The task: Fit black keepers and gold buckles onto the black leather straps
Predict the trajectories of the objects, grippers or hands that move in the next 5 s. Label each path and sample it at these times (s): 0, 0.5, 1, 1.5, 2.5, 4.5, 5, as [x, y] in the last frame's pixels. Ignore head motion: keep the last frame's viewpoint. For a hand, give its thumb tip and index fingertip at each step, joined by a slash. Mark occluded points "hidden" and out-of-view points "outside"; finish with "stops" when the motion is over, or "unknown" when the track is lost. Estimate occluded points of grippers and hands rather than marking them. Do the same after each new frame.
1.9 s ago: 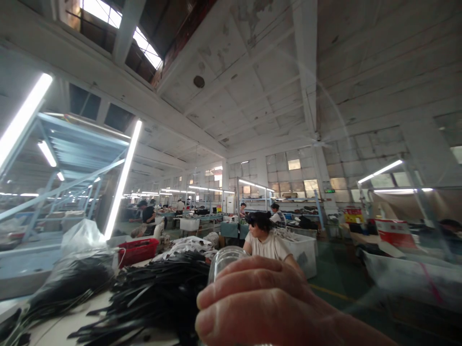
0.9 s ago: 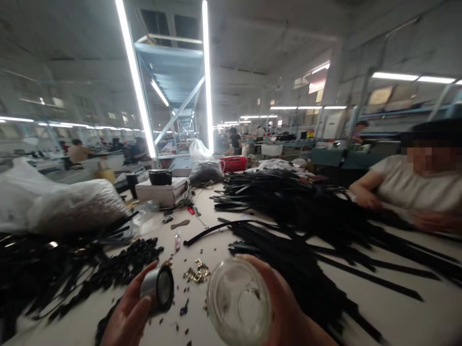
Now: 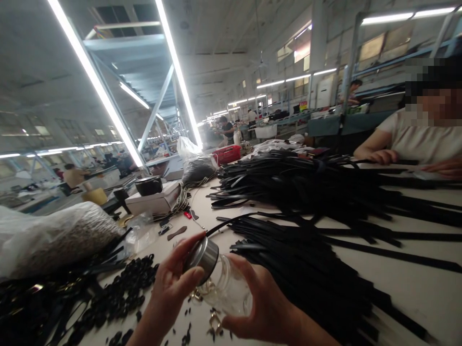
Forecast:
clear glass jar: [227, 286] [234, 289] [240, 290] [231, 283] [236, 273] hidden [142, 226]
silver metal jar lid: [203, 260] [213, 271] [220, 267] [218, 250] [221, 245] hidden [134, 202]
left hand: [201, 263]/[200, 236] [213, 281]/[205, 243] [221, 281]/[208, 239] [228, 268]/[216, 228] [237, 255]/[223, 227] unknown
right hand: [226, 324]/[227, 258] [224, 324]/[227, 257] [228, 325]/[229, 259] [230, 293]/[234, 252] [237, 282]/[241, 244] unknown

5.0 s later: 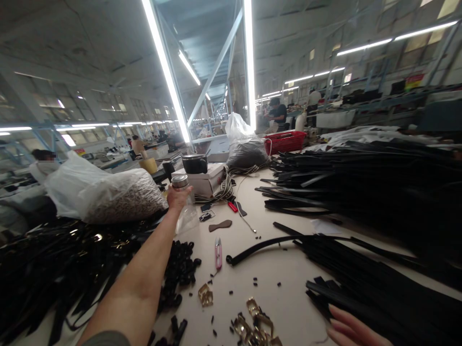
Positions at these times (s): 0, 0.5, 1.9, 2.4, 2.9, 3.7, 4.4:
left hand: [188, 186]/[177, 185] [195, 188]/[183, 187] outside outside outside outside outside

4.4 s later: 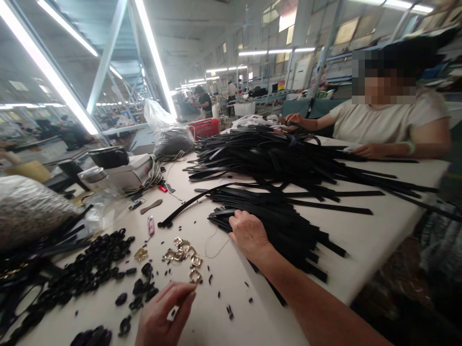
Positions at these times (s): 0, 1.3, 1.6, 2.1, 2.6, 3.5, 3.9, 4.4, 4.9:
black leather strap: hidden [195, 268] [204, 276] [193, 277] [194, 277] [200, 283] [196, 271] [193, 279] [193, 283]
left hand: [193, 295]/[197, 294] [176, 280]/[176, 270] [177, 278]/[176, 277] [169, 272]/[166, 282] [172, 274]/[170, 281] [183, 285]/[185, 287] [148, 285]/[171, 313] [172, 278]/[181, 293] [180, 281]/[189, 294]
right hand: [233, 231]/[233, 228] [205, 269]/[204, 267] [206, 259]/[209, 268] [203, 273]/[200, 253] [192, 284]/[191, 276] [195, 281]/[200, 284] [198, 272]/[199, 271] [192, 286]/[187, 275] [191, 290]/[185, 285]

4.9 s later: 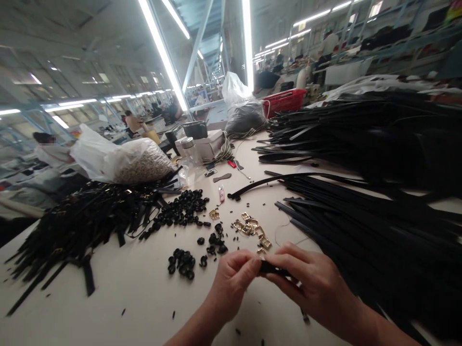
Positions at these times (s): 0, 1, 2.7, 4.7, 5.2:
black leather strap: [273, 268] [275, 257] [269, 260] hidden [270, 257]
black keeper loop: hidden [224, 234] [249, 254] hidden hidden
left hand: [260, 259]/[265, 275] [223, 237]/[222, 237] [252, 256]/[247, 249] unknown
right hand: [270, 273]/[264, 265] [279, 260]/[278, 263] [275, 267]/[277, 264] unknown

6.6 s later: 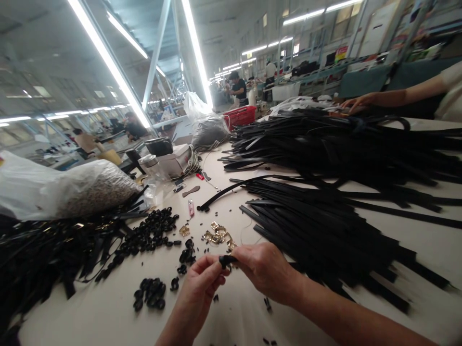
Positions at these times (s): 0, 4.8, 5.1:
left hand: [222, 261]/[220, 268] [154, 211]/[155, 198] [161, 247]/[164, 229]

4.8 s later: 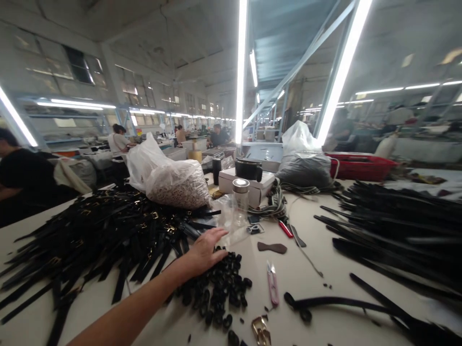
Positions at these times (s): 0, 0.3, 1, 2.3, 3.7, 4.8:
left hand: [225, 252]/[230, 233] outside/[251, 333] unknown

